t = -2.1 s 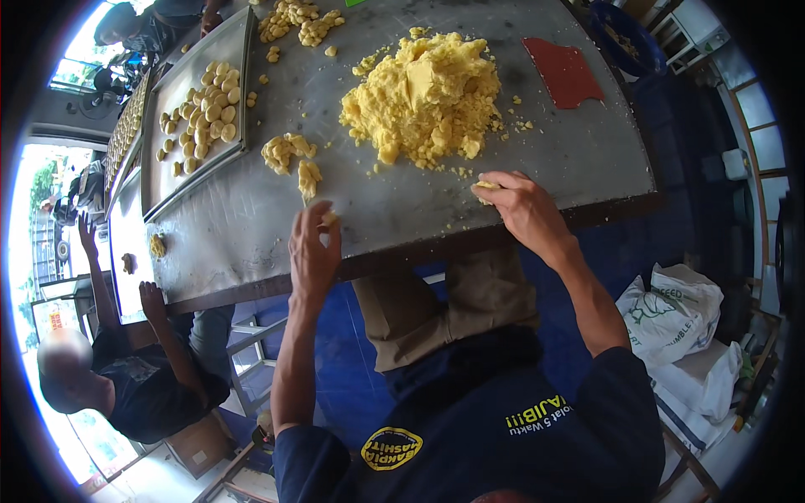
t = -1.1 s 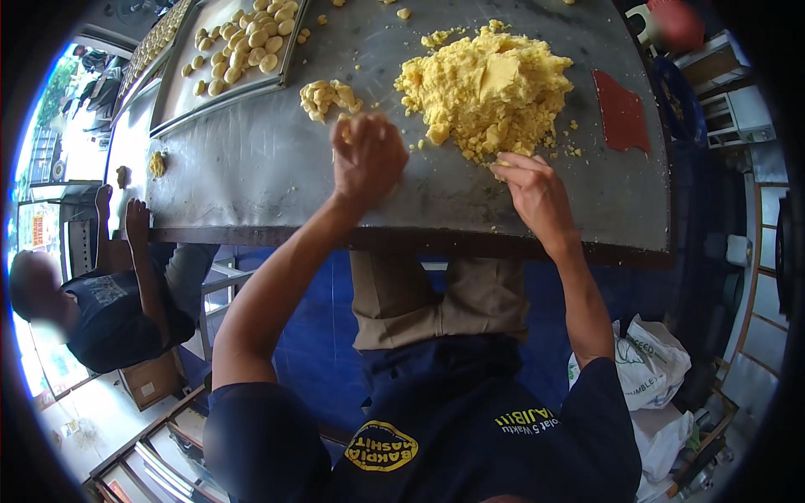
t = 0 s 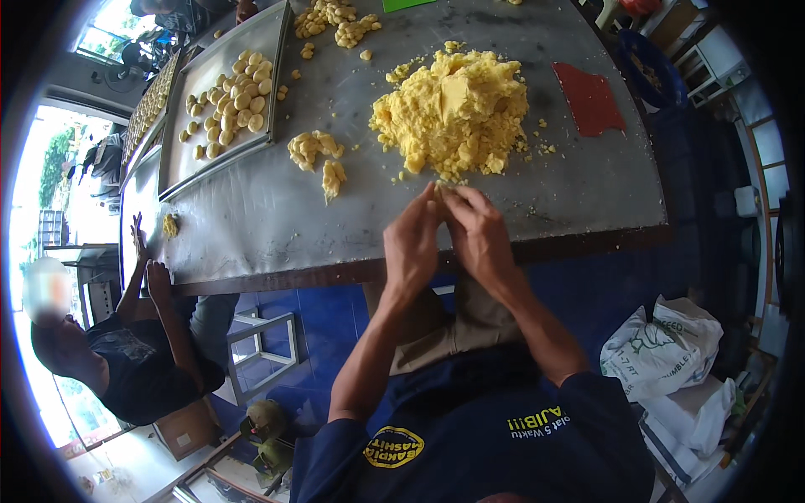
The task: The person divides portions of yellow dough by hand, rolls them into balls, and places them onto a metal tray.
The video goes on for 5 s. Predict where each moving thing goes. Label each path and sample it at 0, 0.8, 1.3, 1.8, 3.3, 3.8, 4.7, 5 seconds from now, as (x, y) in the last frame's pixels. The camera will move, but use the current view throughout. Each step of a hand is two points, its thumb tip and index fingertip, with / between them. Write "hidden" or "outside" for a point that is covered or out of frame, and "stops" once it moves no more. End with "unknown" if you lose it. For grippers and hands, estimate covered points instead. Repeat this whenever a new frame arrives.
pale dough piece: (433, 201) (434, 220) hidden hidden (326, 56) stops
left hand: (431, 205)/(433, 193) (453, 221)/(441, 206) (420, 193)/(429, 212) (403, 208)/(400, 200) (352, 179)/(340, 163) (337, 180)/(337, 171) (344, 214)/(343, 192) (379, 202)/(366, 192)
right hand: (452, 216)/(437, 189) (438, 213)/(437, 180) (507, 173)/(499, 153) (520, 153)/(518, 120) (527, 156)/(521, 133) (500, 166)/(499, 144) (514, 164)/(513, 143) (521, 173)/(513, 153)

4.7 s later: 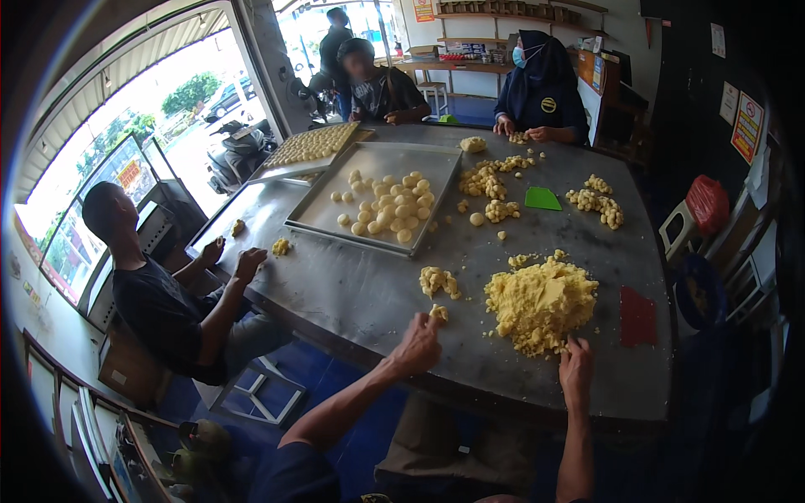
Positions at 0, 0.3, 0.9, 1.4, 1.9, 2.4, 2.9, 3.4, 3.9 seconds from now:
pale dough piece: hidden hidden (455, 350) (473, 349) (492, 347) (501, 357) (513, 361) hidden hidden
lump of yellow filling: hidden hidden (571, 360) (558, 358) (543, 355) (505, 358) hidden hidden hidden
left hand: (432, 338)/(440, 323) (461, 343)/(456, 332) (475, 319)/(469, 302) (456, 344)/(455, 334) (486, 338)/(487, 336) (503, 364)/(501, 352) (509, 373)/(510, 362) (495, 342)/(496, 346) (462, 347)/(464, 343)
right hand: (564, 355)/(569, 339) (566, 362)/(566, 346) (574, 367)/(579, 346) (574, 373)/(571, 358) (544, 368)/(548, 344) (508, 366)/(505, 352) (507, 366)/(508, 340) (555, 350)/(560, 330) (547, 364)/(554, 346)

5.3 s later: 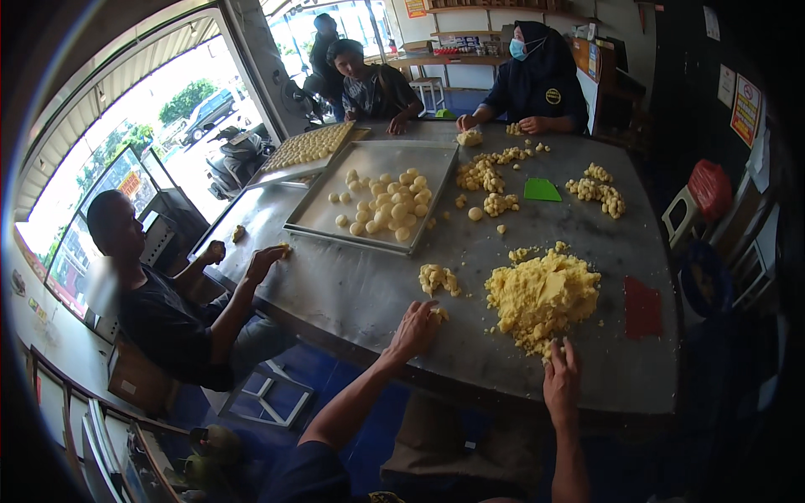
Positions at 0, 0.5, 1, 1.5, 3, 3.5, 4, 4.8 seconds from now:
pale dough piece: hidden hidden (439, 306) hidden hidden (449, 337) (444, 333) (490, 350)
left hand: (438, 318)/(435, 309) (442, 317)/(442, 305) (437, 304)/(435, 305) (414, 306)/(416, 307) (471, 312)/(466, 298) (445, 340)/(446, 332) (441, 329)/(439, 322) (502, 355)/(499, 348)
right hand: (550, 365)/(555, 344) (559, 364)/(562, 341) (560, 356)/(559, 339) (569, 361)/(569, 340) (571, 375)/(564, 349) (572, 365)/(568, 347) (571, 341)/(566, 327) (506, 361)/(502, 343)

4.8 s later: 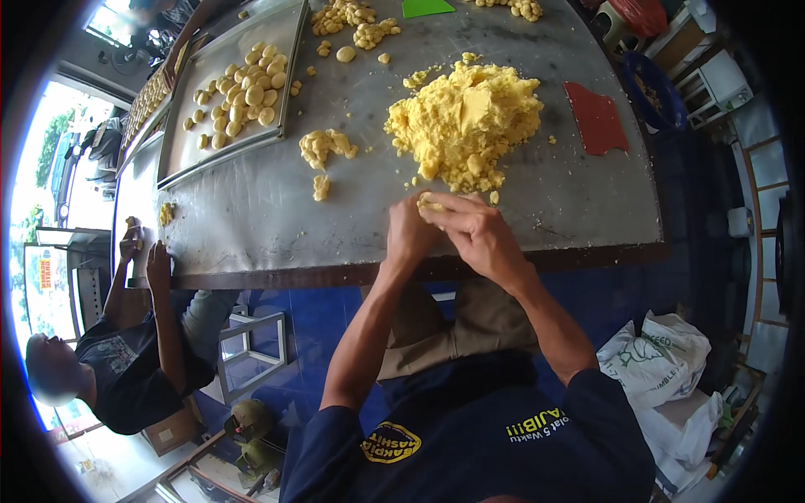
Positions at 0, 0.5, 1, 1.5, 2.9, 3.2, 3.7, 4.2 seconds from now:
pale dough piece: (425, 205) (438, 223) hidden hidden hidden hidden hidden hidden
left hand: (443, 207)/(434, 199) (455, 227)/(446, 210) (433, 196)/(439, 212) (404, 194)/(417, 195) (343, 212)/(329, 191) (330, 194)/(321, 177) (320, 181)/(323, 181) (329, 193)/(328, 186)
right hand: (449, 218)/(435, 199) (446, 223)/(436, 192) (477, 142)/(468, 104) (474, 141)/(474, 124) (506, 190)/(506, 163) (506, 191)/(502, 165) (524, 184)/(523, 156) (520, 189)/(514, 169)

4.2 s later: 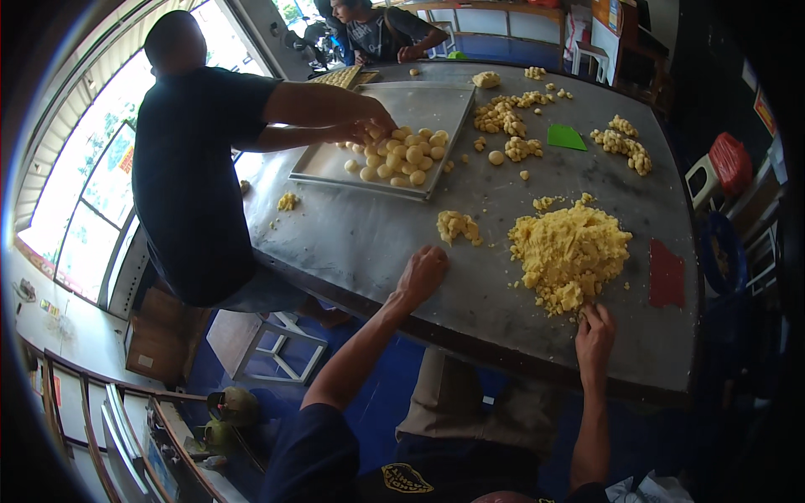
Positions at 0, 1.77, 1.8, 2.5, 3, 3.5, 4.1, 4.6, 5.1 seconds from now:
pale dough piece: hidden (466, 302) (466, 302) (520, 312) (515, 320) (519, 325) (495, 314) (473, 303) (483, 308)
lump of yellow filling: hidden (580, 331) (580, 331) (533, 309) hidden hidden hidden hidden hidden
left hand: (441, 263)/(442, 258) (467, 302)/(461, 291) (466, 300)/(460, 290) (527, 313)/(524, 307) (530, 327)/(525, 313) (537, 324)/(529, 318) (492, 303)/(496, 302) (474, 292)/(473, 289) (486, 287)/(486, 277)
right hand: (587, 319)/(588, 301) (587, 344)/(583, 323) (587, 343)/(583, 321) (539, 324)/(539, 303) (526, 323)/(529, 305) (560, 307)/(570, 284) (578, 320)/(578, 304) (583, 311)/(585, 280) (578, 321)/(585, 292)

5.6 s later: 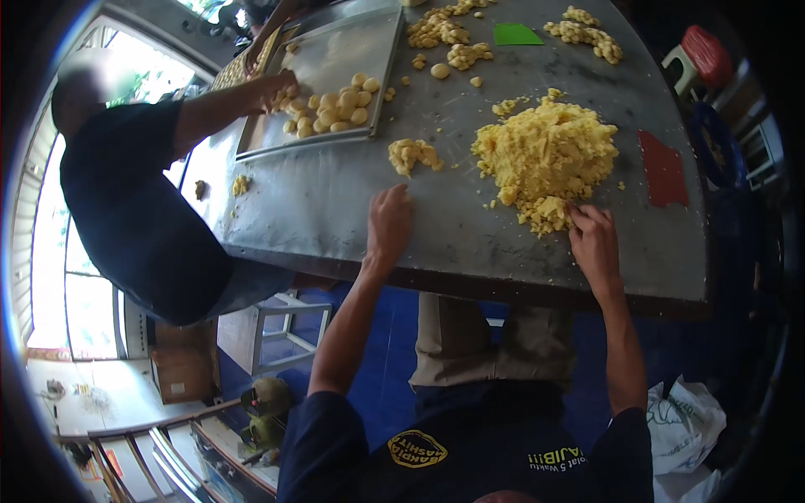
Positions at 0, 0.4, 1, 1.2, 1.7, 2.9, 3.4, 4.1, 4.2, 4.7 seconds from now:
pale dough piece: (422, 212) (433, 222) (450, 237) (450, 236) (450, 235) (511, 252) (511, 259) (482, 245) (478, 243) (458, 234)
left hand: (413, 203)/(405, 185) (460, 216)/(442, 212) (462, 196)/(453, 187) (462, 197)/(450, 188) (444, 228)/(438, 222) (521, 254)/(511, 236) (529, 255)/(521, 248) (481, 233)/(481, 232) (483, 233)/(480, 226) (448, 191)/(447, 199)
right hand: (576, 227)/(573, 204) (591, 244)/(590, 217) (596, 230)/(591, 207) (598, 251)/(595, 217) (596, 223)/(588, 208) (521, 251)/(513, 236) (526, 242)/(519, 211) (573, 230)/(576, 204) (571, 235)/(573, 207) (568, 234)/(571, 211)

